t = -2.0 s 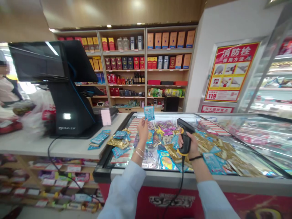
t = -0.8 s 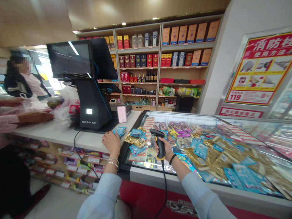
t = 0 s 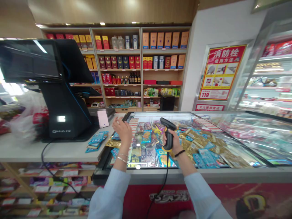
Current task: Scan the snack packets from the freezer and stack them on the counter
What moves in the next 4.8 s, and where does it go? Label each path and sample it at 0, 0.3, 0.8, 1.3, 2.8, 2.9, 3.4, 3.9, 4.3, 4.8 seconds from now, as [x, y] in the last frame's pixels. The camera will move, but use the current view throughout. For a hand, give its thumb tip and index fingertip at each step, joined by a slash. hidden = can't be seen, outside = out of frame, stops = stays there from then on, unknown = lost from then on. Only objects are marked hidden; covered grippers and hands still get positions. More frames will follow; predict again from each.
black and yellow barcode scanner: [169, 133] [190, 139] [197, 144] [196, 144] [159, 134] [159, 134] [160, 136] [160, 133] [146, 142] [142, 148]
blue snack packet: hidden hidden hidden hidden [139, 120] [140, 121] [142, 121] [145, 122] [121, 130] [117, 136]
left hand: [125, 122]/[123, 117] [162, 128]/[162, 124] [176, 139]/[174, 135] [177, 145]/[175, 137] [140, 122]/[138, 120] [140, 123]/[138, 120] unknown
right hand: [167, 130]/[166, 135] [188, 135]/[185, 136] [196, 140]/[192, 142] [195, 140]/[192, 142] [156, 130]/[156, 134] [156, 131]/[155, 135] [158, 132]/[156, 134] [158, 131]/[157, 135] [143, 138]/[142, 144] [140, 143]/[140, 151]

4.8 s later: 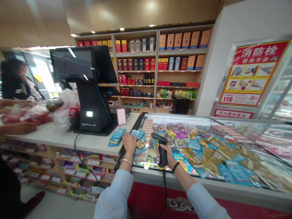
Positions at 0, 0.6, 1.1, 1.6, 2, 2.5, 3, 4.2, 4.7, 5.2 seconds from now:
black and yellow barcode scanner: [162, 149] [164, 147] [181, 141] [219, 146] [225, 152] [223, 151] [226, 153] [229, 150] [233, 147] [235, 147]
blue snack packet: hidden hidden hidden [193, 143] [193, 143] [194, 133] [186, 122] [183, 118] [185, 119] [200, 132]
left hand: [134, 135]/[130, 134] [134, 133]/[129, 132] [165, 128]/[162, 124] [188, 137]/[185, 135] [191, 143]/[184, 141] [191, 136]/[189, 136] [184, 125]/[180, 124] [181, 121]/[179, 120] [183, 122]/[180, 121] [198, 131]/[193, 132]
right hand: [159, 144]/[159, 152] [162, 142]/[161, 150] [180, 136]/[177, 140] [220, 143]/[213, 144] [225, 147]/[219, 148] [223, 146]/[216, 148] [227, 149]/[218, 149] [225, 145]/[220, 144] [231, 143]/[225, 143] [234, 141]/[229, 142]

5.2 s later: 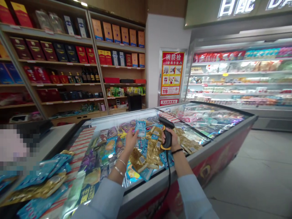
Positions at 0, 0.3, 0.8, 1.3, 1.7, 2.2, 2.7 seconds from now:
black and yellow barcode scanner: [167, 133] [166, 132] [149, 137] [88, 164] [77, 172] [78, 174] [123, 142]
blue snack packet: [141, 128] [134, 124] [115, 123] [25, 171] [34, 176] [36, 175] [30, 179]
left hand: [140, 128]/[137, 129] [134, 126]/[131, 128] [113, 124]/[113, 125] [18, 175]/[20, 173] [23, 179]/[22, 178] [36, 176]/[12, 186] [76, 143]/[60, 143]
right hand: [166, 128]/[164, 130] [164, 129]/[162, 131] [148, 133]/[143, 134] [85, 158]/[84, 165] [71, 168]/[74, 180] [72, 166]/[72, 176] [119, 138]/[118, 143]

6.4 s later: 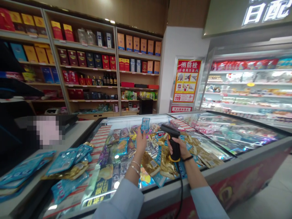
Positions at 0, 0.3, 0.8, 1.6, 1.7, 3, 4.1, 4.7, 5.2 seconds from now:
black and yellow barcode scanner: [173, 141] [175, 140] [174, 141] [155, 144] [149, 146] [132, 153] [167, 138] [186, 145] [185, 145]
blue snack packet: [145, 125] [146, 125] [147, 128] hidden hidden [85, 153] [96, 158] stops
right hand: [171, 138]/[168, 139] [174, 136]/[170, 138] [174, 136]/[170, 137] [154, 140]/[151, 145] [148, 142]/[146, 148] [131, 149]/[126, 152] [166, 134]/[162, 136] [186, 141]/[181, 141] [185, 142]/[180, 142]

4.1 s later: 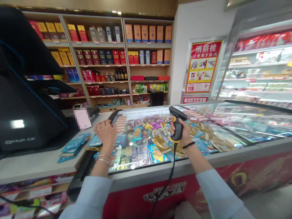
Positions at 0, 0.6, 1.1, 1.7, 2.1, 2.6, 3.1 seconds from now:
black and yellow barcode scanner: [178, 123] [197, 130] [196, 130] [195, 130] [195, 131] [188, 127] [187, 131]
gold snack packet: hidden hidden [174, 124] [169, 122] [170, 124] [164, 114] [161, 111]
left hand: [114, 124]/[111, 121] [169, 127]/[167, 123] [176, 128]/[175, 123] [175, 124]/[176, 125] [178, 128]/[176, 126] [159, 115]/[157, 116] [155, 114]/[153, 114]
right hand: [178, 119]/[173, 121] [197, 126]/[192, 127] [196, 127]/[191, 128] [195, 127]/[190, 128] [195, 127]/[190, 128] [187, 123]/[182, 125] [186, 126]/[182, 128]

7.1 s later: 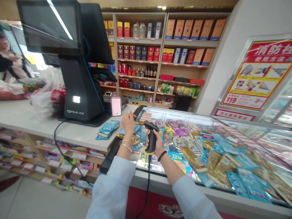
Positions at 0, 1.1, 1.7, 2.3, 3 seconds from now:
black and yellow barcode scanner: [151, 136] [161, 135] [250, 151] [245, 158] [246, 156]
gold snack packet: [134, 116] [142, 122] stops
gold snack packet: hidden hidden hidden [200, 146] [203, 135]
left hand: [130, 112]/[135, 118] [138, 113]/[143, 120] [197, 133]/[197, 131] [203, 143]/[202, 136] [201, 133]/[198, 132]
right hand: [152, 128]/[149, 136] [165, 126]/[158, 132] [256, 145]/[240, 146] [250, 153]/[237, 152] [251, 153]/[237, 152]

